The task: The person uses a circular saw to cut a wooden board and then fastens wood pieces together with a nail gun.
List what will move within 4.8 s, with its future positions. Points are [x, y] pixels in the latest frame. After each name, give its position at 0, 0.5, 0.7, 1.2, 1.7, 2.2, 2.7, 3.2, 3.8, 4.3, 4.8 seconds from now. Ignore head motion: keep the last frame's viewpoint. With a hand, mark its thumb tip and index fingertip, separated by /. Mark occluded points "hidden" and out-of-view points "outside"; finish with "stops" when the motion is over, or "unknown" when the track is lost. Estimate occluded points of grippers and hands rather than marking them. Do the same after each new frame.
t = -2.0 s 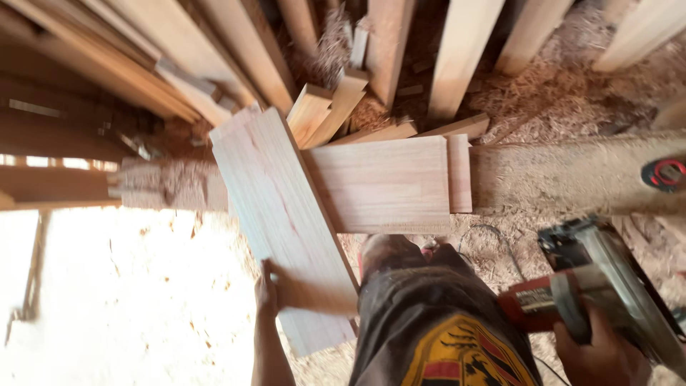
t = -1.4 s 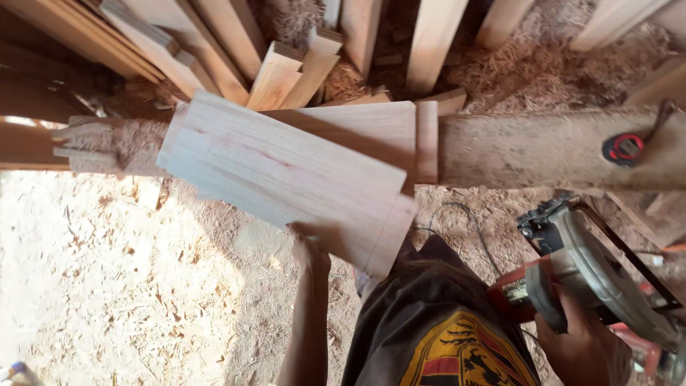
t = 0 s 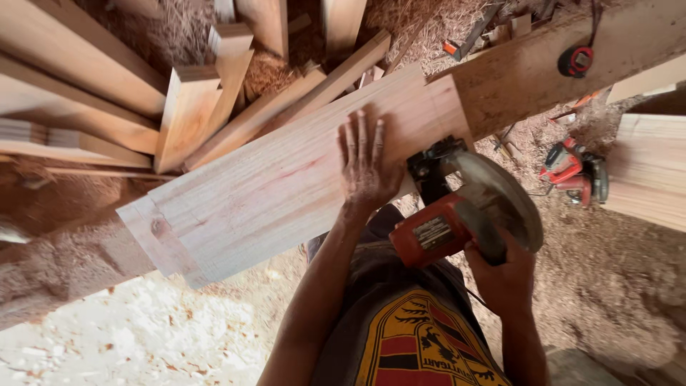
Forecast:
red circular saw: [466, 209] [465, 202] [462, 200] [458, 195] [459, 191] [456, 183] [447, 166] [436, 152] [423, 129] [410, 84] [503, 174]
pale wooden board with pink grain and knots: [295, 177] [288, 175] [285, 174] [283, 172] [282, 171] [284, 176] [286, 184] [281, 187] [279, 188] [287, 194] [289, 174]
left hand: [404, 161]/[375, 119] [406, 163]/[380, 120] [409, 162]/[380, 119] [411, 165]/[381, 122] [405, 163]/[384, 120] [410, 170]/[394, 127] [394, 165]/[392, 134] [413, 181]/[394, 141] [414, 182]/[402, 145] [408, 188]/[401, 166] [391, 157]/[372, 123]
right hand: [468, 245]/[478, 232] [470, 241]/[477, 228] [468, 239]/[475, 221] [465, 235]/[471, 216] [465, 232]/[471, 220] [463, 226]/[470, 214] [453, 208]/[461, 195] [443, 197]/[452, 182] [433, 174]/[440, 156] [409, 119]/[421, 108] [516, 216]/[532, 207]

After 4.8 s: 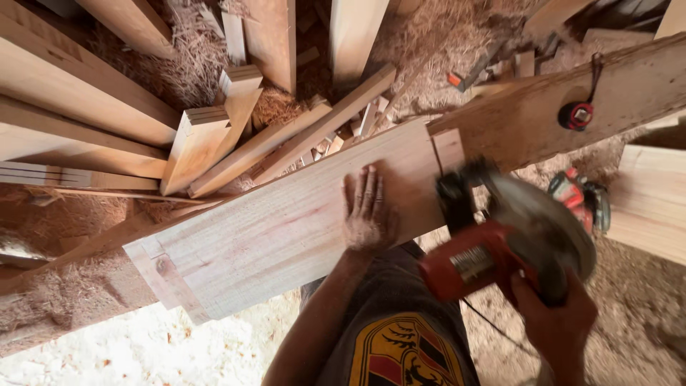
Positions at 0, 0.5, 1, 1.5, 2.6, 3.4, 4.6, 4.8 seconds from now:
red circular saw: [506, 234] [544, 295] [546, 281] [548, 281] [498, 275] [446, 232] [439, 222] [437, 217]
pale wooden board with pink grain and knots: [295, 220] [288, 225] [297, 216] [299, 235] [304, 227] [295, 210] stops
small pale wood offcut: [448, 148] [416, 87] hidden hidden hidden hidden hidden hidden
left hand: [395, 206]/[378, 175] [400, 146]/[386, 133] [284, 186]/[251, 176] [290, 252]/[246, 255] [377, 209]/[349, 170] [397, 195]/[367, 150] [394, 201]/[374, 153] [397, 204]/[376, 155]
right hand: [518, 278]/[535, 269] [524, 323]/[547, 305] [524, 314]/[540, 288] [526, 316]/[545, 289] [498, 311]/[515, 289] [446, 275]/[454, 264] [442, 267]/[448, 257] [440, 264]/[448, 254]

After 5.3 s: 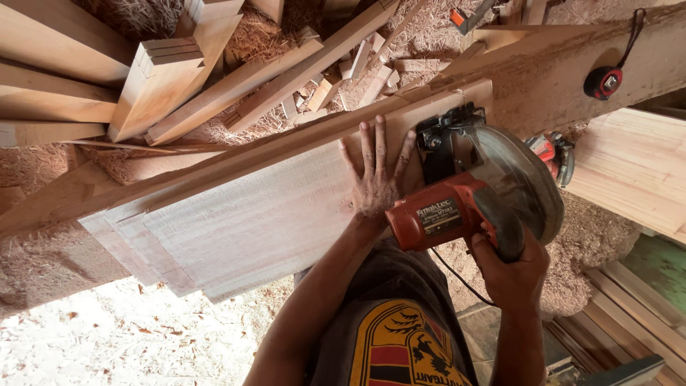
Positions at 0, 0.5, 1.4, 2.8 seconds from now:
red circular saw: [476, 186] [473, 169] [470, 132] [547, 263]
left hand: [426, 182]/[410, 132] [420, 173]/[411, 132] [424, 174]/[410, 134] [452, 157]/[416, 106]
right hand: [479, 237]/[489, 222] [478, 223]/[488, 207] [474, 186]/[487, 169] [534, 286]/[558, 271]

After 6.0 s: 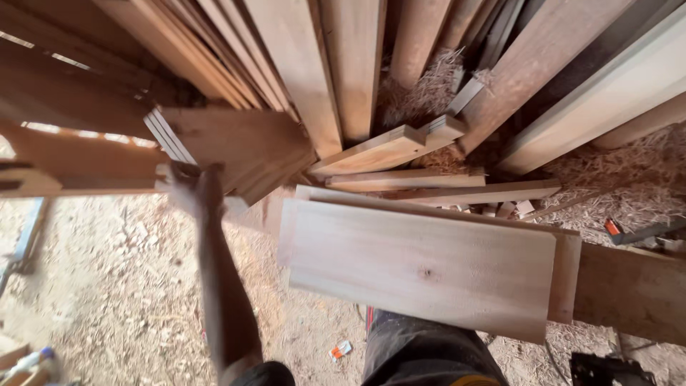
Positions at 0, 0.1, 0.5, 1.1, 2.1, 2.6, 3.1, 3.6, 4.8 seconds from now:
red circular saw: hidden [610, 370] outside outside outside outside outside outside [521, 372]
pale rough-sawn wooden board: [236, 150] [220, 157] [165, 321] [337, 245] [329, 276] [380, 250] [385, 279] [385, 269] [382, 252]
left hand: [216, 167]/[190, 165] [203, 187]/[173, 187] outside [290, 371]/[279, 355] [204, 252]/[201, 262] [289, 201]/[248, 177] [453, 248]/[421, 213] [482, 261]/[469, 215] [474, 302]/[487, 232]

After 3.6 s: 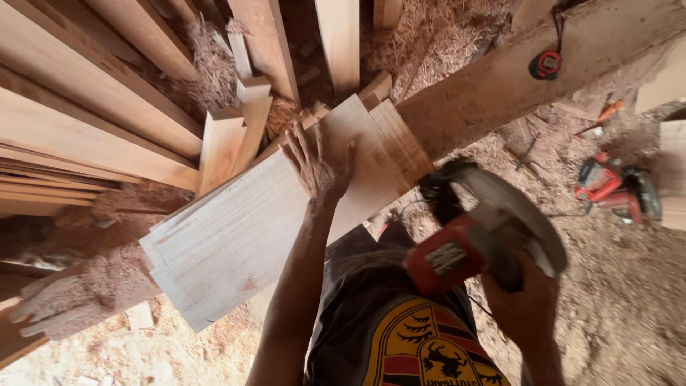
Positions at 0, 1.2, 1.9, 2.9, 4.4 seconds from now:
red circular saw: [485, 228] [425, 196] [423, 193] [415, 183] [392, 155]
pale rough-sawn wooden board: [289, 209] [282, 198] [284, 195] [281, 198] [273, 204]
left hand: [354, 144]/[315, 116] [375, 178]/[341, 118] [376, 179]/[345, 120] [375, 183]/[347, 123] [345, 164]/[341, 128]
right hand: [484, 268]/[502, 249] [432, 233]/[438, 220] [429, 230]/[437, 220] [423, 221]/[430, 211] [397, 192]/[406, 180]

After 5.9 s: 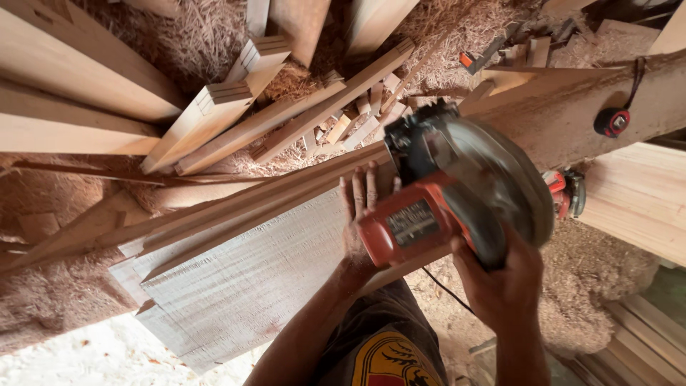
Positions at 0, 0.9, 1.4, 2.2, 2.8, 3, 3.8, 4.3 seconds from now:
red circular saw: [459, 188] [539, 310] [549, 306] [553, 299] [559, 307] [557, 310] [490, 263] [481, 251]
pale rough-sawn wooden board: [289, 263] [297, 248] [297, 248] [278, 314] [310, 223] [320, 227] [318, 233] [310, 226]
small brown-streaked wood offcut: hidden [418, 133] outside [389, 36] stops
left hand: [424, 230]/[400, 178] [477, 224]/[460, 173] [382, 238]/[379, 200] [262, 356]/[266, 319] [310, 192]/[276, 185] [306, 209]/[275, 196] [423, 203]/[406, 164] [423, 209]/[412, 160]
right hand: [455, 240]/[465, 226] [522, 332]/[550, 317] [524, 329]/[547, 309] [524, 328]/[539, 299] [521, 338]/[541, 315] [525, 335]/[551, 320] [490, 303]/[499, 290] [483, 299]/[491, 283]

